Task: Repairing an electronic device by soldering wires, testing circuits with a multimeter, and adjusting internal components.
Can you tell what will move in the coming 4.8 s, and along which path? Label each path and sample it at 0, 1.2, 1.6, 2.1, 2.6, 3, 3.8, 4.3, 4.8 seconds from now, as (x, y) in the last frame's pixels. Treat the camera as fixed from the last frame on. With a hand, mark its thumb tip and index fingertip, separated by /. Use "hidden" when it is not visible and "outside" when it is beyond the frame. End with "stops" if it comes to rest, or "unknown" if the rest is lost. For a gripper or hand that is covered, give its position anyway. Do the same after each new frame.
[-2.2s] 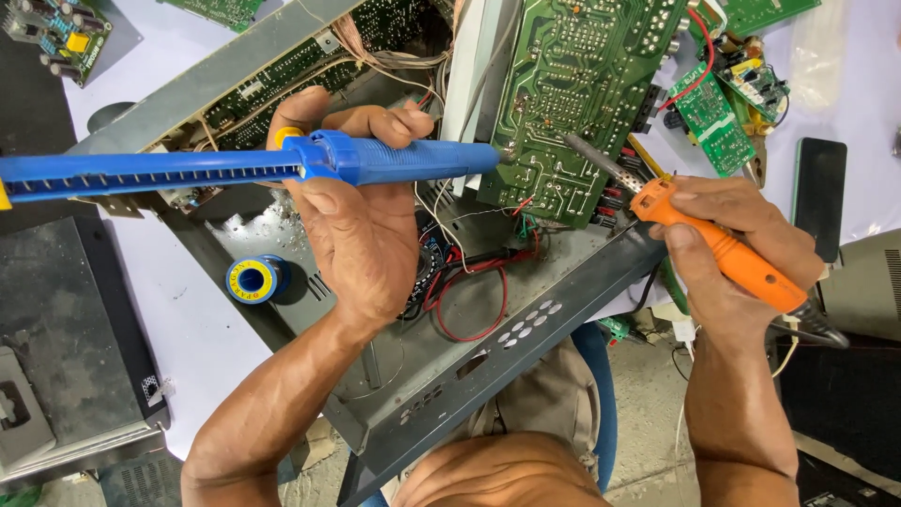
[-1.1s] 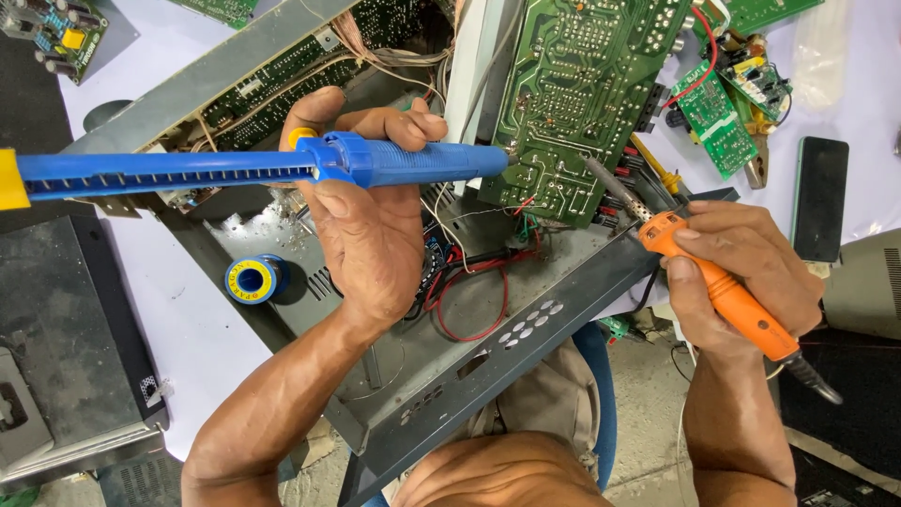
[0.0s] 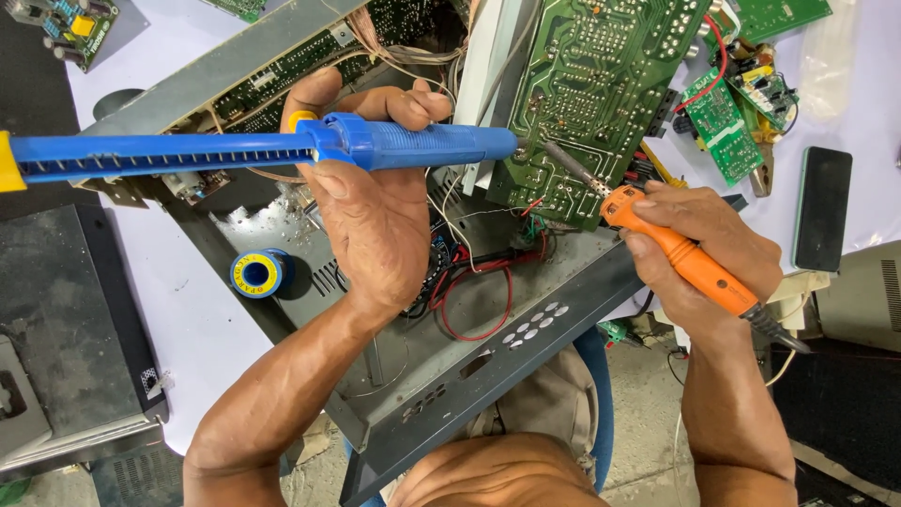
blue and yellow desoldering pump: (279, 148) (270, 137) (261, 132) (255, 128) (255, 130) (249, 132) (267, 129) (289, 124) (228, 158)
orange soldering iron: (669, 241) (668, 240) (669, 240) (697, 242) (693, 241) (694, 239) (664, 239) (665, 240) (698, 258)
left hand: (323, 181)/(337, 84) (309, 161)/(334, 80) (304, 155)/(324, 75) (279, 151)/(317, 78) (279, 151)/(316, 88) (272, 151)/(314, 87) (298, 150)/(329, 70) (328, 152)/(357, 70) (272, 177)/(289, 83)
right hand: (633, 235)/(645, 216) (637, 236)/(648, 215) (643, 236)/(655, 213) (684, 236)/(689, 214) (687, 236)/(698, 214) (682, 233)/(691, 210) (638, 229)/(650, 213) (639, 231)/(650, 214) (683, 243)/(685, 222)

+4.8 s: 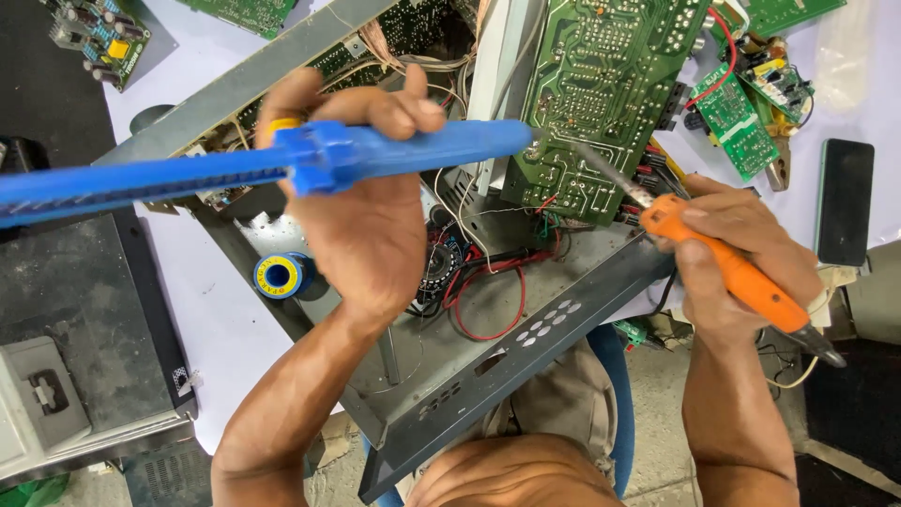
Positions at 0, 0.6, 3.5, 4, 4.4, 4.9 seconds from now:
blue and yellow desoldering pump: (253, 166) (558, 302) (175, 225) stops
orange soldering iron: (708, 251) (672, 248) hidden hidden outside hidden
amplifier circuit board with heatsink: (598, 99) (598, 99) hidden hidden (583, 108) (516, 129)
left hand: (296, 177)/(310, 93) (523, 303)/(542, 276) unknown
right hand: (692, 237)/(694, 216) (692, 301)/(669, 221) unknown

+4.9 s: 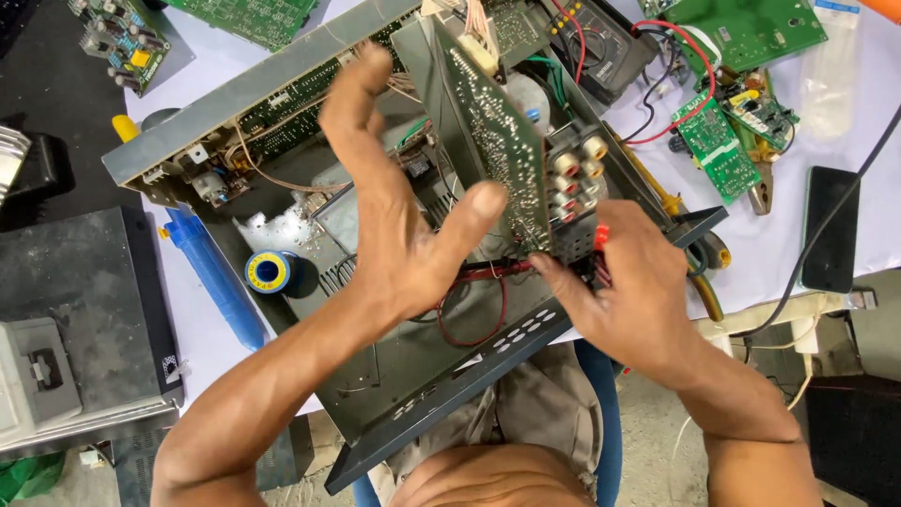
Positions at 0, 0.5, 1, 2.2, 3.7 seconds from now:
amplifier circuit board with heatsink: (500, 148) (403, 164) (391, 160) stops
left hand: (500, 208)/(408, 74) (418, 233)/(404, 221) (379, 234)/(366, 231) (379, 237)/(371, 231) (378, 235)/(365, 228)
right hand: (539, 260)/(572, 221) (386, 391)/(426, 275) (418, 408)/(429, 341) (458, 176)/(449, 185) (480, 324)/(480, 300)

